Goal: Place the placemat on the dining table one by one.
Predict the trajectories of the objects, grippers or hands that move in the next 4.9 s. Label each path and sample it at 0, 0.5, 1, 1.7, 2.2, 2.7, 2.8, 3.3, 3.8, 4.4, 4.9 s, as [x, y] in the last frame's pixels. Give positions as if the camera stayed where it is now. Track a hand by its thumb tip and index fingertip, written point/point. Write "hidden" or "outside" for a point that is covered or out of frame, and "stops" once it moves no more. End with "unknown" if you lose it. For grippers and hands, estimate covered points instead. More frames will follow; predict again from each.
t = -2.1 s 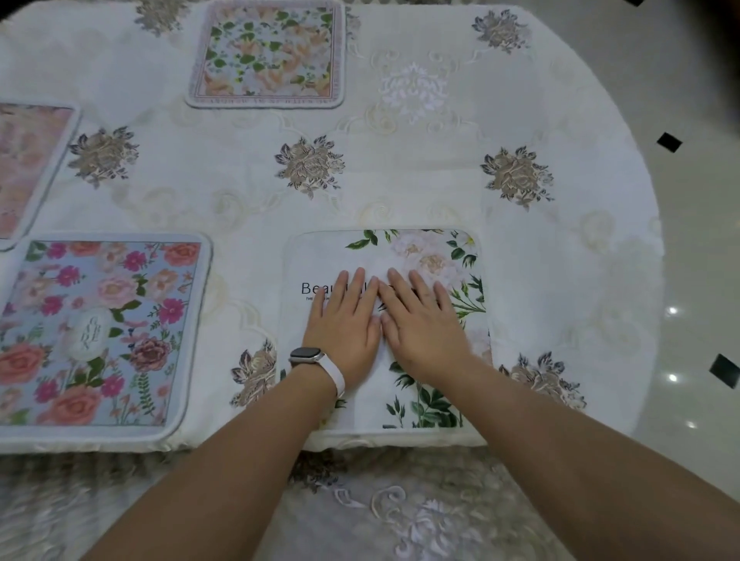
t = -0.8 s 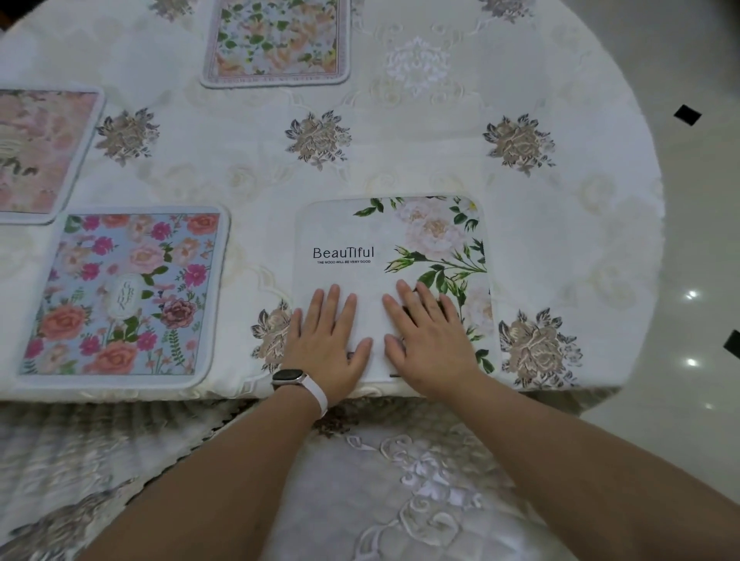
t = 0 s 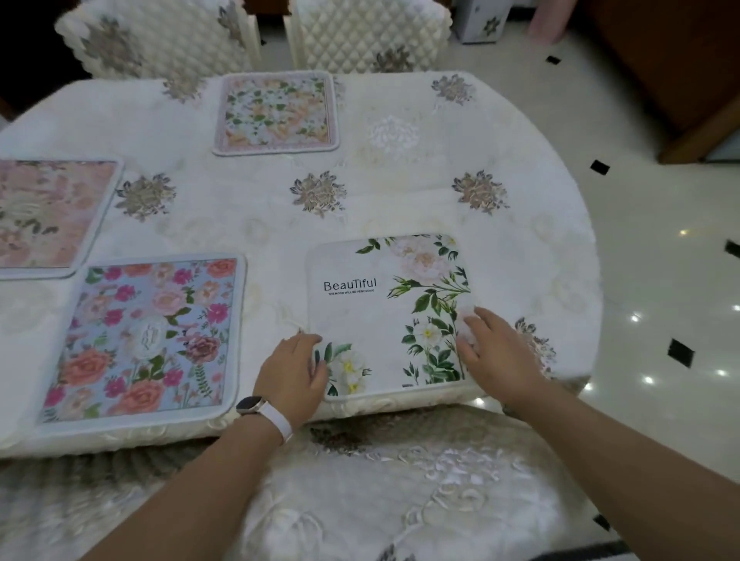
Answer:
left hand: [322, 363]/[319, 344] [426, 342]/[412, 323] [639, 306]/[614, 285] outside/[711, 210] outside [720, 62]/[696, 62] [713, 48]/[689, 50] [665, 9]/[639, 14] outside outside outside
right hand: [459, 337]/[466, 316] [525, 324]/[523, 300] [714, 311]/[692, 285] outside outside outside outside outside outside outside outside

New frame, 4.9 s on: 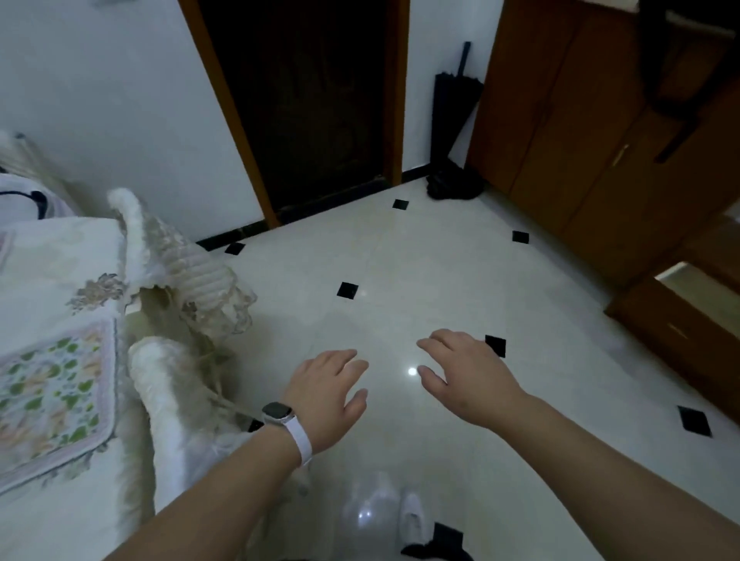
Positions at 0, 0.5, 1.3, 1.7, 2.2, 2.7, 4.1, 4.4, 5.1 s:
pink-bordered placemat with peach flowers and green leaves: [46, 401] [46, 401] [46, 401] [46, 401] [46, 401] [37, 400] [45, 306] [55, 302] [62, 309]
left hand: [360, 394]/[358, 371] [284, 303]/[279, 291] [151, 238]/[144, 234] [80, 268]/[68, 279] [45, 333]/[32, 365] [31, 436]/[27, 463] [34, 336]/[22, 337] [47, 330]/[37, 333] [57, 337]/[41, 351]
right hand: [421, 366]/[422, 345] [323, 267]/[320, 255] [175, 204]/[170, 200] [96, 226]/[89, 233] [58, 281]/[46, 291] [34, 333]/[30, 335] [59, 256]/[61, 258] [64, 255]/[64, 256] [68, 260]/[63, 261]

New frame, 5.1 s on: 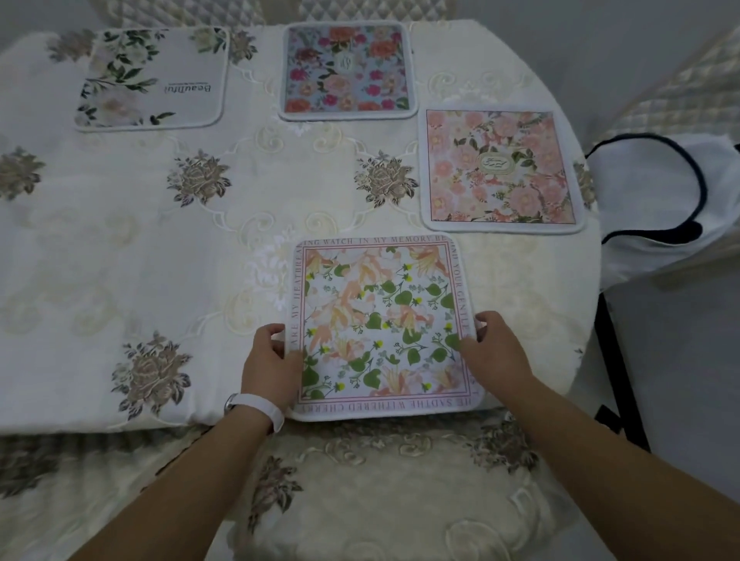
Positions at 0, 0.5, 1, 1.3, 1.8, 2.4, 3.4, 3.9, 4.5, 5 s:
left hand: [299, 345]/[286, 328] [367, 284]/[363, 256] [368, 256]/[360, 226] [346, 268]/[317, 237] [380, 323]/[377, 290] [315, 335]/[294, 304] [324, 355]/[306, 310] [313, 398]/[291, 362] [259, 558]/[224, 510] outside
right hand: [460, 335]/[470, 322] [375, 288]/[376, 258] [378, 263]/[385, 232] [432, 284]/[455, 251] [385, 318]/[389, 289] [456, 322]/[472, 292] [458, 353]/[464, 312] [459, 348]/[452, 323] [371, 468]/[337, 406] outside

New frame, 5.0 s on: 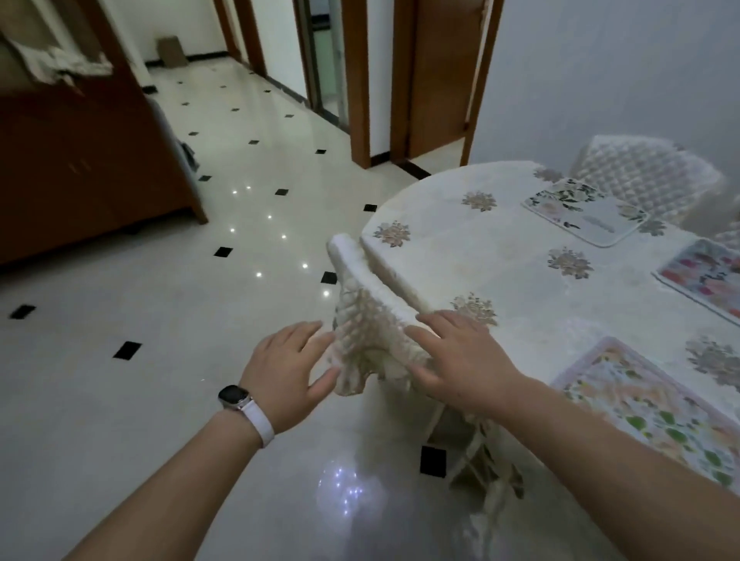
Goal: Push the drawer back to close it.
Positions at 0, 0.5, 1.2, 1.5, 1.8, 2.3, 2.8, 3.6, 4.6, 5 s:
left hand: [334, 371]/[328, 342] [116, 383]/[116, 363] [26, 340]/[16, 343] outside outside outside outside outside outside outside
right hand: [411, 362]/[412, 337] [177, 356]/[190, 330] [89, 290]/[91, 287] [22, 290]/[14, 293] outside outside outside outside outside outside

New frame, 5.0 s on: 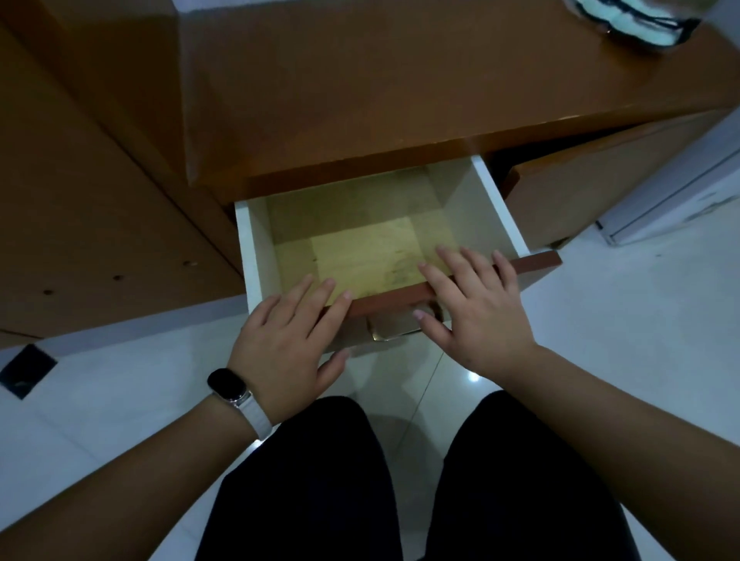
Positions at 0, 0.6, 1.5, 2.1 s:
wooden drawer with metal handle: [382, 249] [372, 234] [369, 218] [366, 213]
left hand: [344, 342]/[340, 290] [310, 285]/[307, 236] [295, 236]/[265, 165] [287, 221]/[264, 164]
right hand: [419, 306]/[429, 262] [406, 257]/[415, 208] [410, 204]/[434, 130] [408, 192]/[431, 130]

